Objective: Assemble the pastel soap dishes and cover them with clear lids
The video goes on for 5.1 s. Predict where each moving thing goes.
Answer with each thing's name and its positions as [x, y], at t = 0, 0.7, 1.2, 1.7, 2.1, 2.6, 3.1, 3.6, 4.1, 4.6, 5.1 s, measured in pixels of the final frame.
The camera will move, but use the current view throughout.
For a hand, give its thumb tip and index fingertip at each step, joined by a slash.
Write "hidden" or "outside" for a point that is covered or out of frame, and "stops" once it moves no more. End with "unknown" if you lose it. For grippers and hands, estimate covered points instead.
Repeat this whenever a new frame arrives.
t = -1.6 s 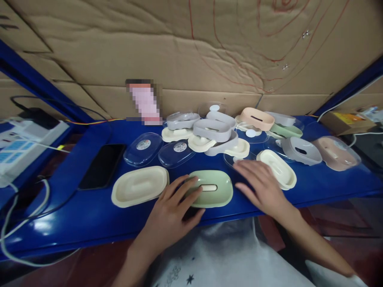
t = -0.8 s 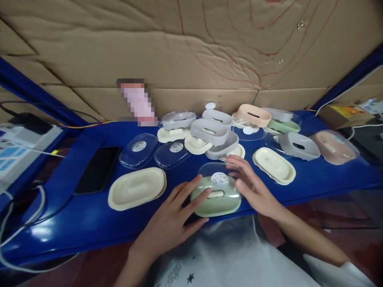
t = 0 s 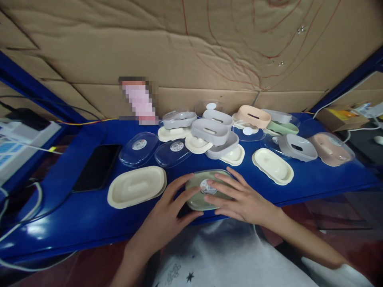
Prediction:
green soap dish: [209, 191] [271, 173] [319, 173] [321, 168] stops
clear lid with sticker: [209, 187] [273, 167] [321, 169] [323, 164] stops
cream soap dish base: [137, 187] [136, 185] [190, 190] [193, 186] [164, 183] [156, 188] stops
cream soap dish base: [272, 166] [272, 166] [272, 166] [267, 168] [238, 180] [223, 188] hidden hidden hidden hidden hidden
gray slotted soap dish: [210, 131] [210, 131] [210, 131] [210, 131] [210, 131] [217, 130] [209, 183] [210, 186] stops
clear lid with sticker: [174, 152] [174, 152] [174, 152] [174, 152] [174, 152] [174, 152] [174, 152] [168, 152] [170, 148] [191, 153] [209, 181]
left hand: [198, 210]/[200, 189] [170, 196]/[170, 182] [190, 210]/[202, 202] [191, 201]/[195, 185] [169, 196]/[167, 187] [207, 208]/[217, 202] [202, 203]/[203, 191] [203, 205]/[205, 195] [201, 204]/[204, 195] [202, 205]/[203, 197] [201, 202]/[201, 190]
right hand: [218, 211]/[205, 198] [273, 190]/[284, 170] [319, 186]/[325, 170] [272, 190]/[265, 181] [250, 194]/[238, 183] [226, 154]/[219, 142] [229, 197]/[215, 191] [186, 157]/[170, 147] [178, 163]/[164, 136] [201, 174]/[187, 145] [219, 201]/[203, 189]

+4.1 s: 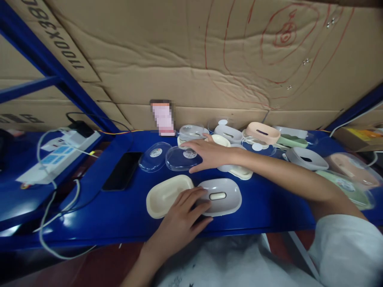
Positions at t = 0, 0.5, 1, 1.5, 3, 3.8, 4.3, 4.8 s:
cream soap dish base: [169, 196] [169, 196] [169, 196] [169, 196] [169, 196] [169, 196] [168, 191] [200, 204]
gray slotted soap dish: [219, 197] [218, 198] [217, 198] [214, 197] [213, 198] [214, 199] [212, 178] [185, 163]
clear lid with sticker: [184, 158] [202, 164] [217, 192] [215, 193] [213, 195] [215, 195] [212, 175] [184, 159]
left hand: [209, 215]/[212, 206] [210, 215]/[211, 208] [209, 213]/[210, 201] [208, 212]/[207, 201] [209, 218]/[200, 207] [208, 216]/[203, 202] [187, 209]/[186, 195] [194, 220]/[209, 211]
right hand: [190, 173]/[180, 147] [210, 185]/[200, 157] [226, 214]/[211, 200] [224, 214]/[209, 200] [224, 218]/[212, 202] [226, 219]/[213, 201] [212, 200]/[206, 176] [205, 172]/[195, 155]

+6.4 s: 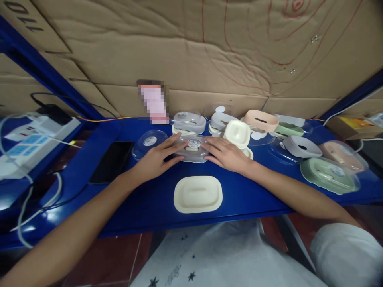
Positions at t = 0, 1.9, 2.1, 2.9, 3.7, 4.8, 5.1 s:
gray slotted soap dish: [193, 150] [180, 144] [180, 144] [180, 144] [180, 144] [180, 144] [166, 145]
clear lid with sticker: [193, 147] [180, 141] [180, 141] [180, 141] [180, 141] [180, 141] [166, 141]
gray slotted soap dish: hidden [208, 175] [206, 175] [209, 174] [204, 175] [150, 172] [143, 177]
clear lid with sticker: [149, 143] [149, 143] [147, 143] hidden [204, 171] [149, 168] [142, 173]
left hand: [183, 160]/[189, 144] [156, 138]/[154, 128] [159, 151]/[153, 134] unknown
right hand: [205, 158]/[199, 146] [221, 186]/[210, 175] [221, 185]/[211, 178] [220, 195]/[213, 163] [218, 186]/[207, 166] [207, 170]/[199, 151] [191, 145]/[180, 139]

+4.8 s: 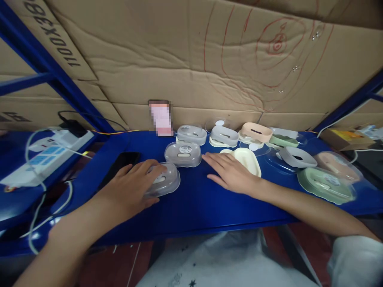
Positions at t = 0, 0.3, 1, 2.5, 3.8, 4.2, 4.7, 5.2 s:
gray slotted soap dish: [183, 155] [171, 156] [161, 153] stops
clear lid with sticker: [183, 151] [171, 152] [161, 150] stops
gray slotted soap dish: [192, 134] [192, 134] [203, 152] [214, 190] [214, 189] [213, 182] [211, 175] [209, 173]
cream soap dish base: [190, 142] [190, 142] [199, 162] hidden hidden hidden hidden hidden
clear lid with sticker: hidden hidden [194, 138] [195, 140] [211, 172] [213, 178] [211, 171] [209, 169]
left hand: [149, 191]/[163, 174] [178, 184]/[189, 169] [201, 181]/[204, 168] [213, 208]/[212, 203] [212, 207]/[219, 194] [208, 193]/[215, 175] [205, 186]/[214, 174] [204, 184]/[208, 173]
right hand: [208, 179]/[201, 161] [194, 156]/[183, 150] [211, 157]/[207, 155] [215, 151]/[198, 146] [219, 172]/[213, 162] [221, 183]/[213, 168] [218, 188]/[210, 168] [217, 185]/[208, 170]

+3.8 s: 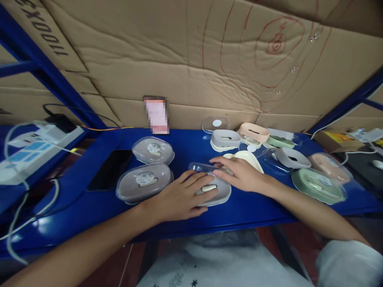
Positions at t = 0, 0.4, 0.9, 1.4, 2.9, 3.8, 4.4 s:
gray slotted soap dish: [209, 189] [208, 181] [207, 174] [205, 172] [197, 151] [181, 140] [181, 140]
clear lid with sticker: [207, 171] [208, 177] [207, 170] [205, 168] [197, 147] [181, 137] [181, 137]
cream soap dish base: [248, 162] [248, 162] [248, 162] [248, 162] [248, 162] [225, 162] [212, 195]
cream soap dish base: [231, 159] [231, 159] [231, 159] [231, 159] [231, 159] [220, 172] [207, 159]
left hand: [208, 207]/[214, 194] [204, 193]/[211, 174] [201, 185]/[210, 173] [200, 183]/[204, 173] [205, 189]/[206, 184] [207, 197]/[216, 182] [208, 213]/[209, 210]
right hand: [215, 172]/[210, 161] [217, 183]/[209, 168] [213, 188]/[206, 168] [213, 185]/[205, 169] [211, 174]/[208, 167] [225, 170]/[222, 166] [231, 150]/[228, 142]

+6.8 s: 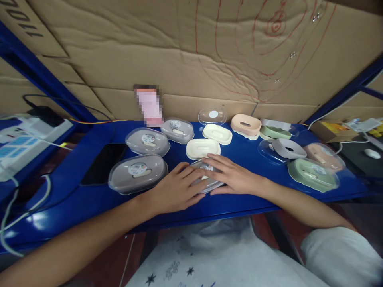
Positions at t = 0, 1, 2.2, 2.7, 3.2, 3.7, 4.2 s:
cream soap dish base: [203, 149] [203, 149] [217, 193] [207, 171] [212, 192] hidden hidden
gray slotted soap dish: [205, 177] [178, 123] stops
clear lid with sticker: [207, 171] [177, 120] stops
peach slotted soap dish: [246, 124] [246, 124] [246, 124] [228, 134] [212, 178] [212, 176] [212, 174]
clear lid with sticker: [212, 116] [212, 116] [212, 116] [212, 116] [212, 116] [212, 117] [222, 136]
left hand: [202, 191]/[207, 182] [203, 194]/[208, 193] [205, 210]/[213, 201] [199, 187]/[206, 180] [204, 196]/[208, 190] [203, 192]/[206, 190] [203, 192]/[207, 189]
right hand: [211, 197]/[199, 172] [175, 129]/[175, 110] [227, 146]/[222, 140] [233, 141]/[230, 137] [219, 200]/[208, 188] [220, 137]/[213, 125] [237, 134]/[228, 129]

